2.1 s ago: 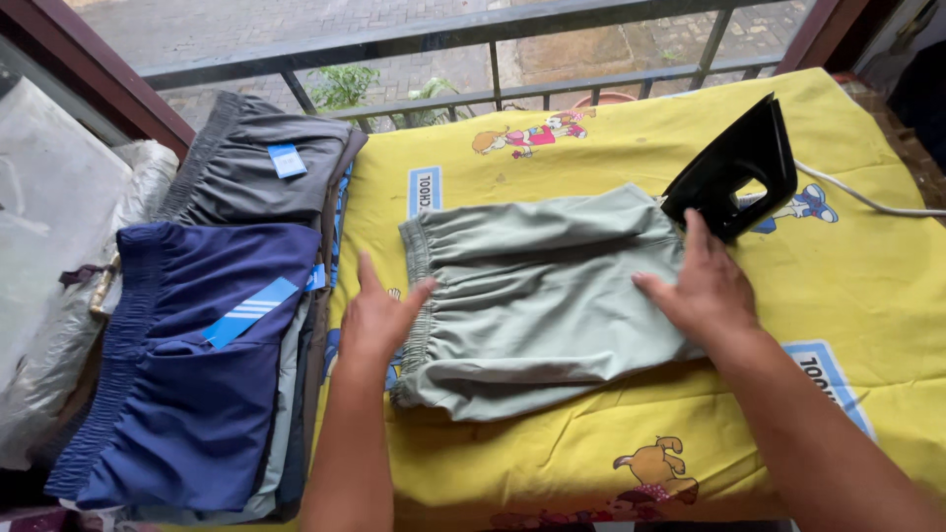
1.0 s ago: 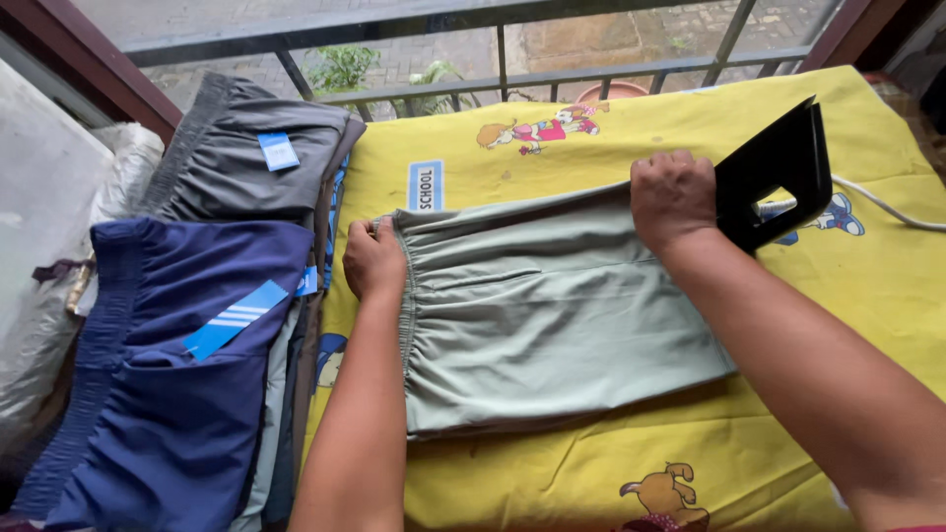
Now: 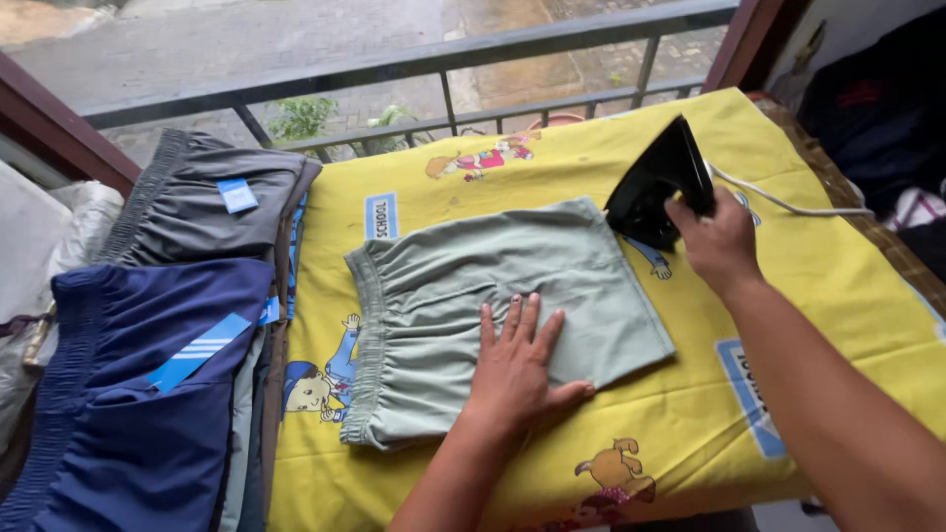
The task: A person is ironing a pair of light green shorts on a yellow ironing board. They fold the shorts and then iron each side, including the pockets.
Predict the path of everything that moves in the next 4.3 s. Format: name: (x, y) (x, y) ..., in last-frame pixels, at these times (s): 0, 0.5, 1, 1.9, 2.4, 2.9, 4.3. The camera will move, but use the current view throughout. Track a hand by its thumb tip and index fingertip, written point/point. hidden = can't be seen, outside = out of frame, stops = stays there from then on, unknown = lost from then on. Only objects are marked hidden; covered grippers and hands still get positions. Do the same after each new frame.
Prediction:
black clothes iron: (662, 189) (587, 309) (602, 253) (524, 342) (441, 356) (456, 411) (532, 319)
left hand: (589, 394)/(562, 314) (569, 363)/(517, 296) (571, 368)/(521, 302) (487, 401)/(421, 338) (364, 417)/(309, 366) (298, 441)/(275, 387) (501, 366)/(427, 312)
right hand: (661, 203)/(691, 207) (545, 273)/(581, 267) (567, 203)/(606, 209) (489, 326)/(520, 307) (392, 339)/(430, 320) (429, 403)/(468, 380) (502, 299)/(533, 280)

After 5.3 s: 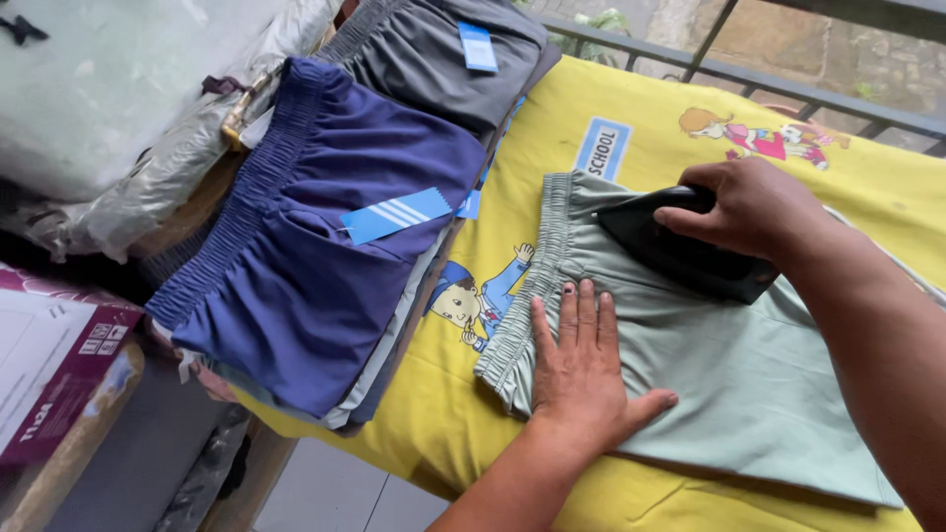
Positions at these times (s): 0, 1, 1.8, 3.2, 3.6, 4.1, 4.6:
black clothes iron: (687, 244) (808, 277) (843, 459) (827, 361) (841, 428) (756, 434) (645, 426)
left hand: (679, 395)/(606, 293) (671, 405)/(607, 302) (717, 422)/(696, 334) outside/(722, 442) (565, 408)/(594, 396) (515, 384)/(549, 377) (487, 380)/(543, 369)
right hand: (665, 218)/(708, 221) (772, 231)/(807, 233) (826, 395)/(859, 398) (834, 288)/(873, 315) (806, 362)/(852, 401) (718, 409)/(779, 418) (610, 422)/(636, 396)

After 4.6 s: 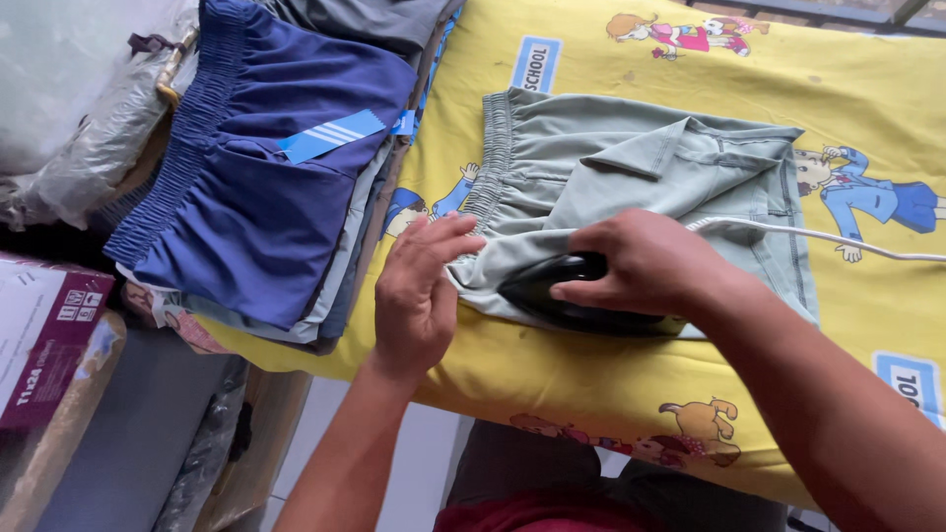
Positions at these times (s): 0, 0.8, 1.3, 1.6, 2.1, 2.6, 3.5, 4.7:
light green shorts: (639, 207) (639, 207) (639, 207) (639, 207) (638, 221) (636, 233) (622, 225) (625, 239)
black clothes iron: (591, 296) (737, 272) (779, 266) (776, 224) (769, 222) (768, 213) (641, 139) (712, 189)
left hand: (439, 266)/(486, 245) (691, 364)/(671, 281) (689, 367)/(669, 282) (705, 334)/(676, 274) (628, 139)/(632, 130) (626, 150)/(605, 117) (601, 179)/(599, 154) (544, 166)/(543, 149)
right hand: (559, 295)/(583, 273) (716, 216)/(769, 231) (769, 203)/(827, 226) (766, 154)/(816, 181) (763, 162)/(802, 171) (756, 163)/(791, 171) (611, 125)/(631, 104) (691, 137)/(735, 148)

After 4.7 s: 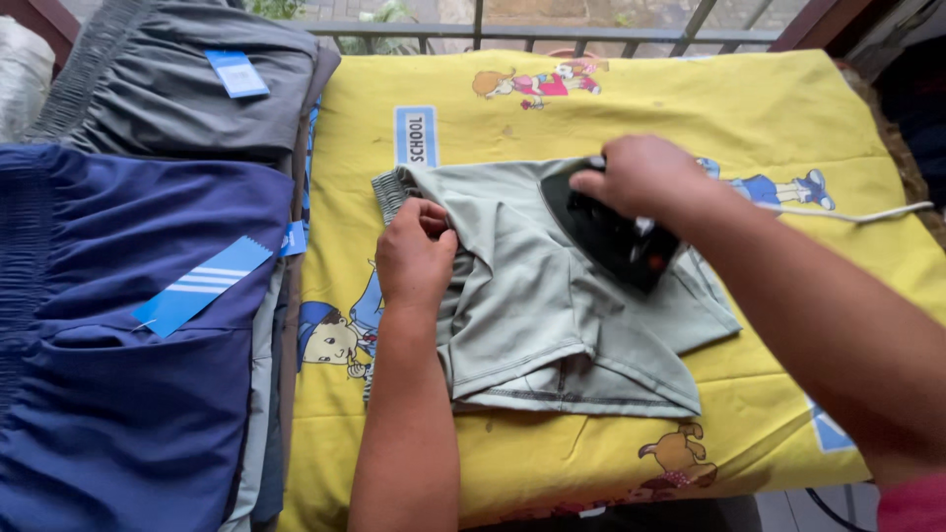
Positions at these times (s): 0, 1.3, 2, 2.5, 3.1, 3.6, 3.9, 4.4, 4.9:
light green shorts: (547, 288) (552, 286) (562, 277) (548, 270) (507, 271) (490, 274) (471, 274) (496, 279) (581, 258)
black clothes iron: (609, 225) (791, 152) stops
left hand: (449, 236)/(444, 220) (477, 236)/(468, 203) (492, 220)/(434, 174) (545, 291)/(530, 221) (486, 195)/(478, 176) (463, 186)/(439, 171) (414, 213)/(370, 155) (445, 252)/(415, 168) (513, 239)/(501, 198)
right hand: (576, 181)/(614, 180) (707, 226)/(738, 209) (671, 178)/(668, 189) (680, 281)/(731, 244) (553, 250)/(558, 232) (474, 279)/(485, 230) (515, 219)/(504, 193) (551, 211)/(565, 177) (588, 301)/(590, 273)

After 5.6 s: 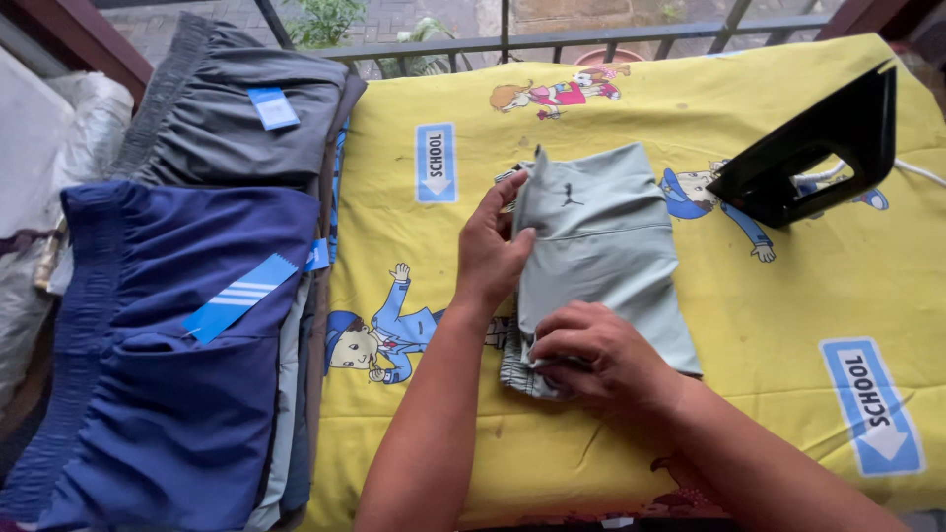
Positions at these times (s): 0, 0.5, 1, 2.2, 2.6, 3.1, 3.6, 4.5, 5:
black clothes iron: (816, 152) (816, 152) (816, 152) (653, 227) (605, 189) (658, 235) (651, 295) (631, 349) (582, 228)
left hand: (531, 234)/(522, 171) (597, 317)/(562, 213) (622, 398)/(638, 286) (679, 401)/(697, 347) (669, 393)/(697, 358) (575, 268)/(578, 223) (550, 276)/(551, 228) (558, 268)/(575, 211) (601, 333)/(533, 226)
right hand: (535, 368)/(530, 360) (584, 235)/(610, 192) (566, 211)/(580, 169) (623, 220)/(676, 205) (565, 172)/(607, 153) (622, 192)/(663, 229) (631, 244)/(659, 267) (612, 338)/(643, 317) (552, 202)/(585, 184)

